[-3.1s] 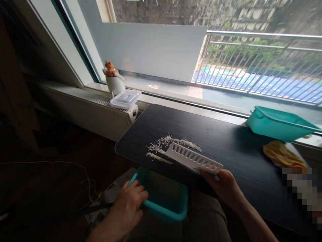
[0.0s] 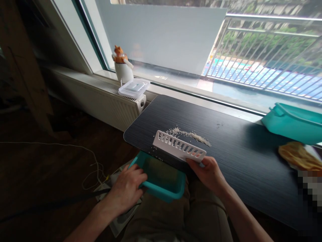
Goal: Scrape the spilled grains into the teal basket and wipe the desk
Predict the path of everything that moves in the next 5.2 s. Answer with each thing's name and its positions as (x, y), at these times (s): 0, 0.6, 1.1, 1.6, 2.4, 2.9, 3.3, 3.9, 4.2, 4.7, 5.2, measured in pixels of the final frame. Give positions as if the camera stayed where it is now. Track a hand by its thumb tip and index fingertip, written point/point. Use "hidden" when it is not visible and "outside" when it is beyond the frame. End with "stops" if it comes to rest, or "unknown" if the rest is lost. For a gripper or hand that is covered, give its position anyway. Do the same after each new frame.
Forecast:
white slotted plastic scraper: (179, 147) (168, 150) (223, 143) (214, 137) (229, 171) (239, 186) (252, 160) (248, 193) (241, 188) (235, 192) (231, 188)
teal plastic basket: (159, 176) (155, 174) (180, 197) (184, 198) (190, 201) (196, 204) (199, 206) (198, 205) (198, 205) (194, 202) (192, 200)
left hand: (141, 184)/(141, 189) (137, 184)/(137, 188) (152, 204)/(158, 207) (154, 206)/(163, 207) (169, 204)/(170, 211) (170, 207)/(175, 213) (171, 207)/(178, 214) (172, 205)/(177, 212) (170, 206)/(176, 212) (168, 204)/(173, 209) (166, 203)/(171, 207)
right hand: (188, 161)/(184, 160) (179, 162)/(176, 164) (228, 158)/(225, 154) (224, 148)/(220, 147) (243, 184)/(235, 180) (256, 201)/(248, 199) (263, 179)/(257, 174) (267, 209)/(256, 204) (260, 205)/(251, 204) (254, 204)/(246, 205) (249, 200)/(242, 199)

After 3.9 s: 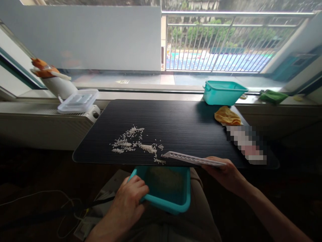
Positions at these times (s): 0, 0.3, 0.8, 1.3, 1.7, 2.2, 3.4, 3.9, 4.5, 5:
white slotted plastic scraper: (193, 159) (188, 157) (184, 163) (181, 161) (179, 156) (175, 158) (169, 156) (179, 144) (163, 143) (166, 154)
teal plastic basket: (162, 188) (161, 188) (158, 188) (156, 187) (156, 187) (154, 186) stops
left hand: (137, 201)/(143, 204) (136, 203)/(141, 205) (133, 202)/(138, 204) (131, 203)/(136, 204) (132, 202)/(136, 204) (132, 201)/(135, 204) stops
right hand: (204, 164)/(199, 164) (200, 164)/(197, 166) (195, 166)/(192, 168) (192, 164)/(189, 166) (190, 160)/(186, 161) (186, 162)/(181, 162) (180, 159)/(176, 159) (187, 152)/(183, 150) (174, 148)/(171, 148) (177, 157)/(174, 158)

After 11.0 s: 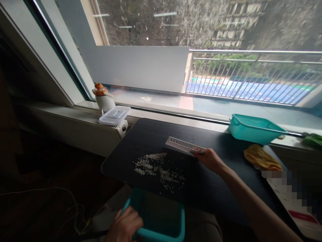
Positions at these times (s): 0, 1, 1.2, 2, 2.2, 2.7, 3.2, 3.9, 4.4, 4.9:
white slotted plastic scraper: (185, 147) (221, 225) (211, 186) (207, 207) (189, 190) (189, 209) (177, 194) (184, 184) (181, 184) (190, 213)
teal plastic basket: (156, 215) (171, 229) (171, 228) (170, 226) (170, 227) (167, 226) (165, 224) stops
left hand: (127, 241)/(135, 237) outside outside (145, 240)/outside outside (143, 238)/outside (138, 241)/outside outside (136, 241)/outside (143, 235)/(146, 239)
right hand: (193, 154)/(190, 156) (235, 231)/(222, 228) (222, 192)/(213, 192) (221, 212)/(209, 212) (204, 194)/(194, 194) (206, 215)/(196, 213) (194, 198)/(184, 197) (199, 186)/(188, 186) (198, 186)/(188, 187) (207, 215)/(195, 208)

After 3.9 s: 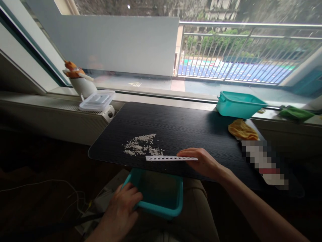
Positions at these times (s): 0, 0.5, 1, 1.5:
white slotted plastic scraper: (171, 158) (168, 158) (176, 180) (175, 180)
left hand: (130, 210)/(136, 211) (129, 209)/(137, 210) (136, 204)/(139, 206) (135, 205)/(138, 208)
right hand: (185, 158)/(175, 159) (184, 158)/(175, 160) (190, 179)/(181, 176) (188, 178)/(179, 174)

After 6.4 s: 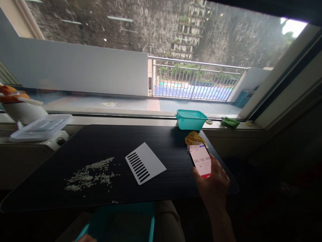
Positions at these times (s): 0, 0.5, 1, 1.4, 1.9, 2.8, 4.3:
white slotted plastic scraper: (145, 163) (145, 163) (143, 160) (137, 161) (142, 164) (123, 173) (102, 196)
teal plastic basket: hidden hidden (112, 239) (108, 241) outside outside (90, 240)
smartphone with lit screen: (201, 160) (204, 162) (207, 170) stops
right hand: (196, 166)/(210, 155) (202, 165)/(214, 158) (132, 178)/(142, 160) (130, 179)/(138, 165) (139, 188)/(136, 165) (134, 173)/(128, 180) (115, 199)/(110, 209)

